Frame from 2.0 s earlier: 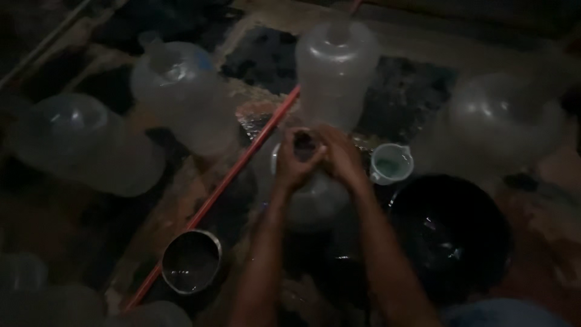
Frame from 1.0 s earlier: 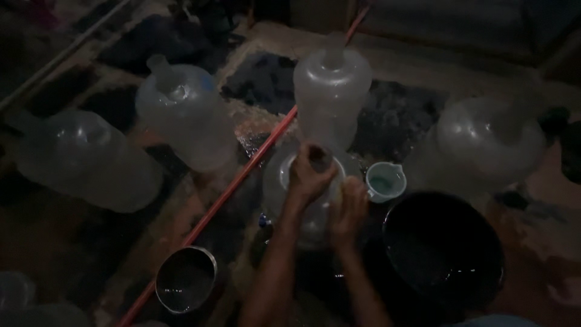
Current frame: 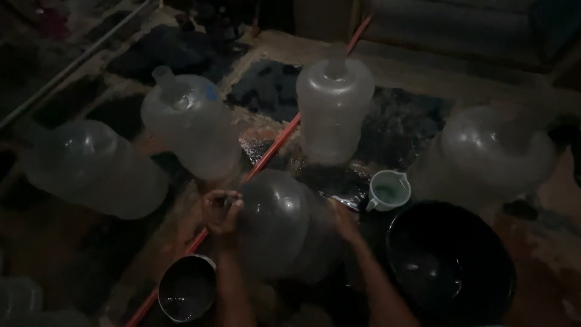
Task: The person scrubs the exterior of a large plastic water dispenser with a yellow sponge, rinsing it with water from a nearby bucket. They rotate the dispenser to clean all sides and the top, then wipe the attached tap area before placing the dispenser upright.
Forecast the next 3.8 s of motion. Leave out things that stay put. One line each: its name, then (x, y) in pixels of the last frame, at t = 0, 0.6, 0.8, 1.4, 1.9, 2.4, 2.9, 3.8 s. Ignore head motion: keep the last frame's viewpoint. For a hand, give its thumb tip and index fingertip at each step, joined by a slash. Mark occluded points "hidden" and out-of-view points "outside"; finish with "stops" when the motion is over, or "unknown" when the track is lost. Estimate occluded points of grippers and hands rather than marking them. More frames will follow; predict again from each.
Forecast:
clear plastic water dispenser with tap: (286, 227) (285, 224) (284, 214) (268, 210) (268, 219) (273, 215) (280, 212) (298, 222)
yellow sponge: (332, 205) (307, 187) (309, 191) (314, 202) (314, 204) (330, 226) (339, 191) hidden
left hand: (239, 202)/(223, 193) (298, 187)/(277, 173) (300, 179)/(280, 169) (214, 196)/(201, 193) (202, 207)/(191, 202) (208, 202)/(196, 198) (227, 195)/(218, 191) (306, 201)/(295, 188)
right hand: (331, 200)/(326, 197) (298, 215)/(297, 190) (293, 230)/(299, 207) (311, 210)/(312, 196) (309, 207)/(311, 198) (328, 229)/(331, 221) (342, 196)/(341, 195) (345, 192)/(345, 199)

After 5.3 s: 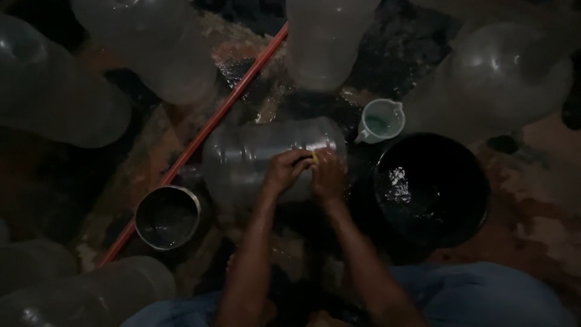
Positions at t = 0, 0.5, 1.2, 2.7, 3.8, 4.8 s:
yellow sponge: (315, 159) (326, 144) (337, 147) (320, 155) (322, 158) (318, 159)
left hand: (311, 161)/(312, 151) (305, 155)/(308, 149) (304, 155)/(306, 148) (301, 153)/(303, 147) (305, 165)/(308, 153) (310, 157)/(309, 155)
right hand: (314, 165)/(317, 152) (334, 139)/(326, 146) (348, 144)/(340, 145) (322, 159)/(317, 148) (325, 159)/(320, 149) (320, 159)/(317, 153)

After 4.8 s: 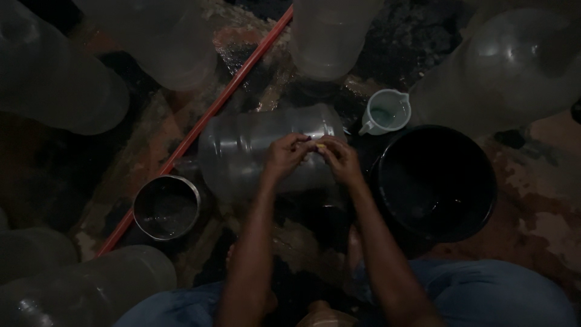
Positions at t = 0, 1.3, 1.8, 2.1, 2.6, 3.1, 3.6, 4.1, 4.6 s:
yellow sponge: (321, 147) (325, 144) (327, 148) (327, 147) (334, 159) (395, 176) (312, 151) (340, 158) (325, 150)
left hand: (313, 145)/(312, 143) (316, 148)/(311, 155) (313, 143)/(310, 152) (315, 143)/(312, 149) (317, 143)/(315, 149) (319, 147)/(317, 153) (310, 146)/(308, 144) (312, 143)/(311, 142) (309, 144)/(308, 139)
right hand: (323, 148)/(320, 141) (328, 149)/(326, 140) (330, 156)/(328, 143) (328, 153)/(326, 141) (340, 148)/(336, 155) (398, 167)/(395, 172) (313, 146)/(317, 140) (355, 150)/(341, 149) (322, 153)/(324, 151)

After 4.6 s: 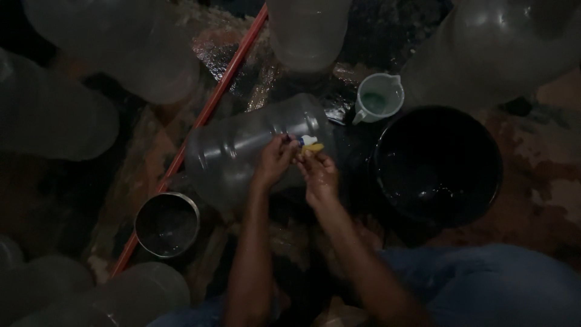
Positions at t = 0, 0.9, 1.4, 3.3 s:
clear plastic water dispenser with tap: (259, 153) (255, 156) (260, 163) (260, 136)
yellow sponge: (313, 148) (322, 132) (313, 124) hidden
left hand: (295, 144)/(295, 139) (300, 154)/(293, 156) (302, 175)/(295, 173) (230, 176)/(219, 174)
right hand: (310, 152)/(313, 149) (327, 140)/(327, 131) (310, 140)/(311, 133) (404, 130)/(399, 130)

